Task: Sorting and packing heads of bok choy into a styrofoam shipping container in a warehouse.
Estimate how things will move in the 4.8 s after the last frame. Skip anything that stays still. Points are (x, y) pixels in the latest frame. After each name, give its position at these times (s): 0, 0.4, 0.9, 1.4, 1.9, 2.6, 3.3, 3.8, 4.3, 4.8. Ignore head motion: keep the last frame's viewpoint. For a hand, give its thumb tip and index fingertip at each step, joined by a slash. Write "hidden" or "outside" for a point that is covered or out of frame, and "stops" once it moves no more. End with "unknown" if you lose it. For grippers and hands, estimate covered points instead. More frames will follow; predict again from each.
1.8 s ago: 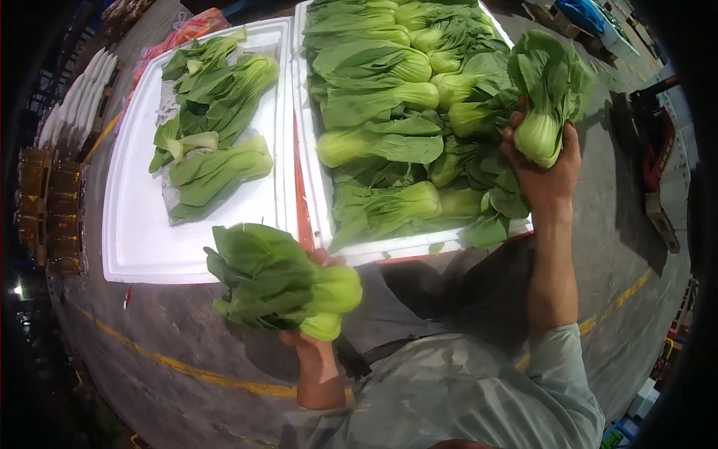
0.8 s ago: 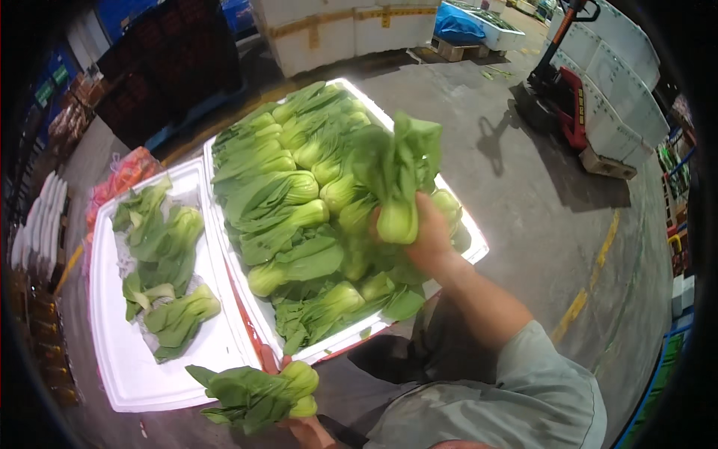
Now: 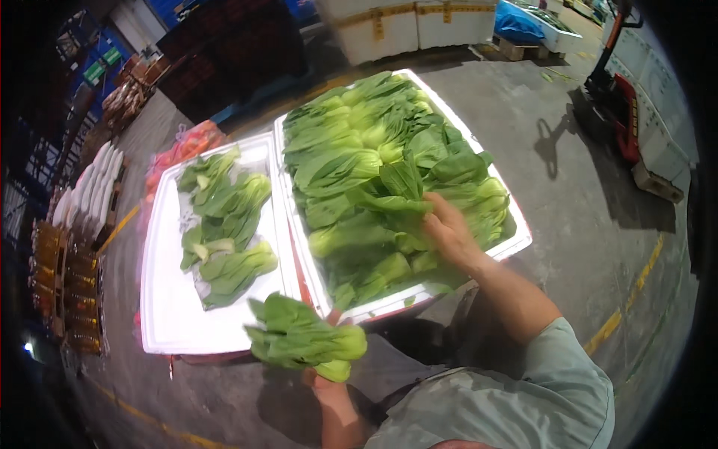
bunch of bok choy heads: (307, 339) (344, 315) (359, 327) (349, 329) (301, 375) (334, 355) (314, 365) (308, 367) stops
bok choy head: (398, 202) (363, 250) (351, 267) (340, 270) (286, 328) (322, 276) (353, 251) (358, 254) stops
loose bok choy leaf: hidden hidden hidden hidden (345, 113) (226, 240) stops
left hand: (308, 369)/(301, 316) (330, 344)/(344, 289) (340, 351)/(354, 295) (337, 362)/(337, 309) (280, 374)/(294, 321) (315, 344)/(321, 301) (292, 373)/(314, 326) (290, 381)/(305, 331) (310, 395)/(311, 338) (310, 398)/(303, 339)
right hand: (421, 212)/(415, 195) (392, 256)/(379, 242) (385, 286)/(390, 270) (373, 284)/(381, 273) (316, 197)/(316, 196) (356, 290)/(340, 266) (383, 253)/(371, 240) (366, 282)/(366, 269) (332, 277)/(332, 274) (328, 229)/(331, 230)

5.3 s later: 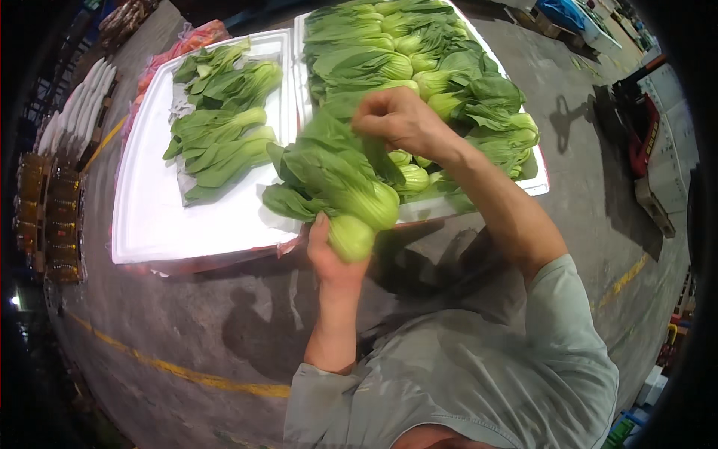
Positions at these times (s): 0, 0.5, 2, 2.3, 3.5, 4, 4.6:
bunch of bok choy heads: (337, 185) (308, 226) (315, 232) (331, 197) (261, 171) (283, 159) (305, 161)
large leafy bok choy head: (503, 146) (503, 146) (503, 146) (503, 146) (550, 125) stops
left hand: (316, 215)/(335, 180) (298, 260)/(311, 205) (297, 263)/(311, 212) (314, 229)/(319, 185) (244, 202)/(261, 163) (257, 196)/(275, 156) (279, 193)/(289, 163)
right hand: (358, 125)/(358, 130) (430, 94)/(429, 102) (382, 231)/(387, 216) (503, 160)/(489, 130) (553, 150)/(541, 136) (560, 153)/(544, 135) (560, 152)/(541, 133)

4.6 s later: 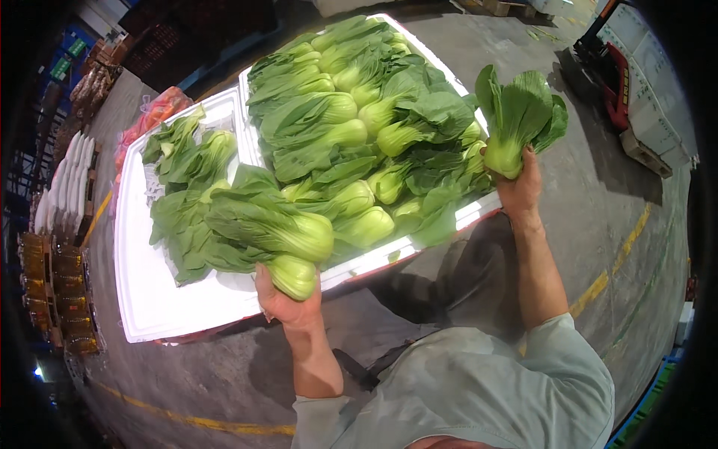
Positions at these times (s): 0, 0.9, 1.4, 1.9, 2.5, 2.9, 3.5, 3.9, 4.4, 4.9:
bunch of bok choy heads: (269, 230) (324, 168) (327, 170) (329, 155) (332, 169) (334, 175) (343, 174) (329, 161) (339, 162) (338, 166)
large leafy bok choy head: (516, 123) (511, 122) (507, 126) (504, 125) (504, 126) (498, 126) (494, 126) (501, 130) stops
left hand: (252, 268)/(257, 233) (318, 178)/(324, 163) (335, 167)/(334, 161) (340, 154)/(346, 150) (376, 199)/(353, 184) (363, 221)/(349, 201) (371, 220)/(372, 196) (408, 187)/(417, 164) (354, 171)/(361, 153) (356, 174)/(351, 160)
right hand: (527, 147)/(504, 132) (515, 147)/(503, 132) (511, 148)/(497, 134) (507, 150)/(494, 137) (507, 147)/(494, 135) (504, 148)/(491, 138) (496, 150)/(487, 136) stops

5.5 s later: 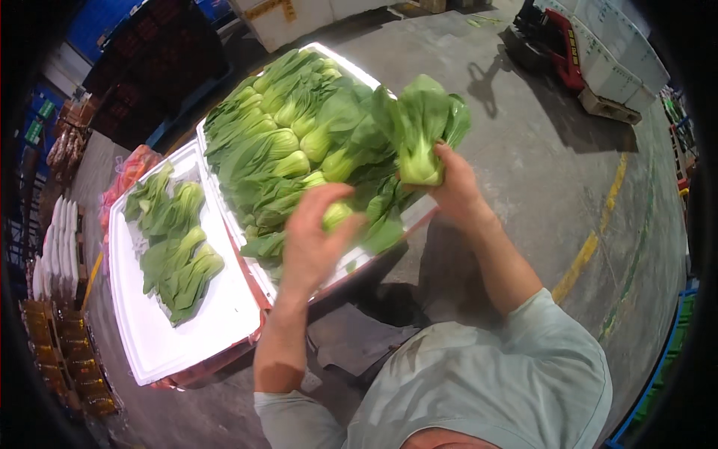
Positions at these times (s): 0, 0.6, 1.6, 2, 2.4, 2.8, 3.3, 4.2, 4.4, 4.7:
large leafy bok choy head: (423, 132) (241, 279) (236, 294) (229, 311) (239, 326) (198, 353) (236, 299) (420, 149) (377, 162) (373, 163)
loose bok choy leaf: hidden hidden (309, 247) (316, 256) (262, 336) (263, 189) (156, 258) stops
left hand: (360, 219)/(347, 190) (253, 282)/(265, 246) (253, 304)/(254, 276) (245, 312)/(248, 287) (244, 318)/(243, 290) (191, 375)/(191, 327) (273, 312)/(248, 273) (331, 204)/(319, 178) (325, 207)/(313, 180) (324, 207)/(315, 180)
right hand: (434, 147)/(412, 146) (303, 304)/(279, 268) (285, 296)/(270, 271) (277, 309)/(265, 280) (276, 323)/(264, 303) (253, 273)/(260, 259) (287, 326)/(264, 285) (421, 151)/(404, 155) (383, 173)/(369, 177) (378, 174)/(369, 182)

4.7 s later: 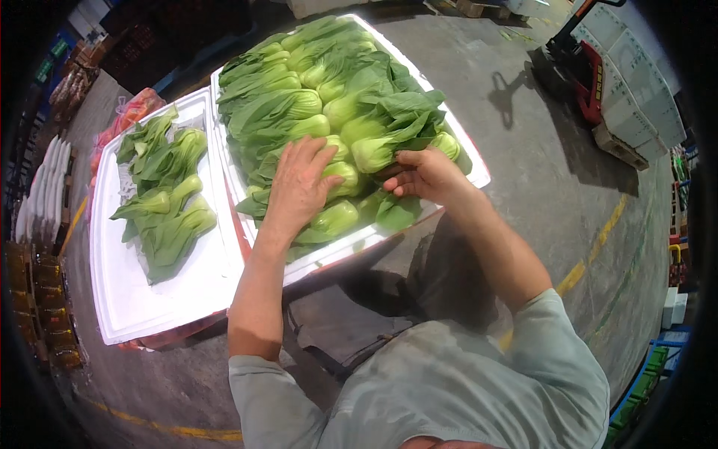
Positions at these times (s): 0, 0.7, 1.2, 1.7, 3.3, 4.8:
large leafy bok choy head: (393, 144) (398, 141) (399, 152) (380, 128) stops
left hand: (336, 178)/(332, 148) (340, 201)/(331, 179) (338, 200)/(333, 178) (392, 194)/(372, 156) (294, 85)/(280, 74) (270, 95)/(245, 101)
right hand: (398, 155)/(386, 161) (408, 172)/(401, 177) (396, 186)/(391, 194) (419, 195)/(417, 208) (312, 84)/(301, 69) (350, 86)/(322, 74)

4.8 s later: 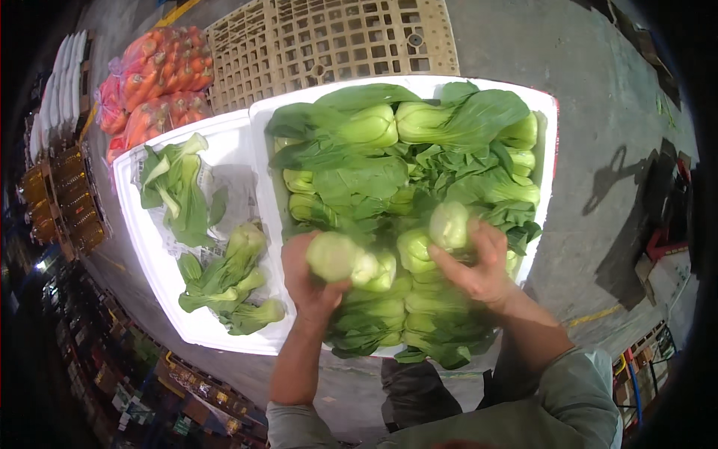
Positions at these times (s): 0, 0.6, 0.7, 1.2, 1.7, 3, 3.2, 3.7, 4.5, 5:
handful of bok choy heads: (346, 258) (347, 261) (349, 255) (350, 210) (344, 215) (338, 226) (344, 220) stops
handful of bok choy heads: (440, 236) (438, 234) (437, 230) (444, 203) (434, 210) stops
bok choy head: (342, 127) (342, 127) (342, 127) (342, 127) (314, 137) (319, 133) (322, 131) (320, 131) (323, 133) (327, 134)
left hand: (352, 279)/(316, 241) (360, 285)/(318, 243) (362, 274)/(323, 236) (382, 214)/(365, 176) (383, 216)/(365, 182) (369, 213)/(357, 186) (325, 181)/(317, 167) (313, 152)/(285, 147) (294, 141)/(287, 118) (301, 153)/(294, 132)
right hand: (455, 252)/(432, 250) (455, 255)/(436, 251) (454, 253)/(434, 246) (420, 224)/(417, 197) (382, 140)/(372, 125) (362, 138)/(365, 129) (366, 134)/(368, 130) (359, 138)/(363, 132) (354, 151)/(359, 149) (364, 157)/(369, 151)

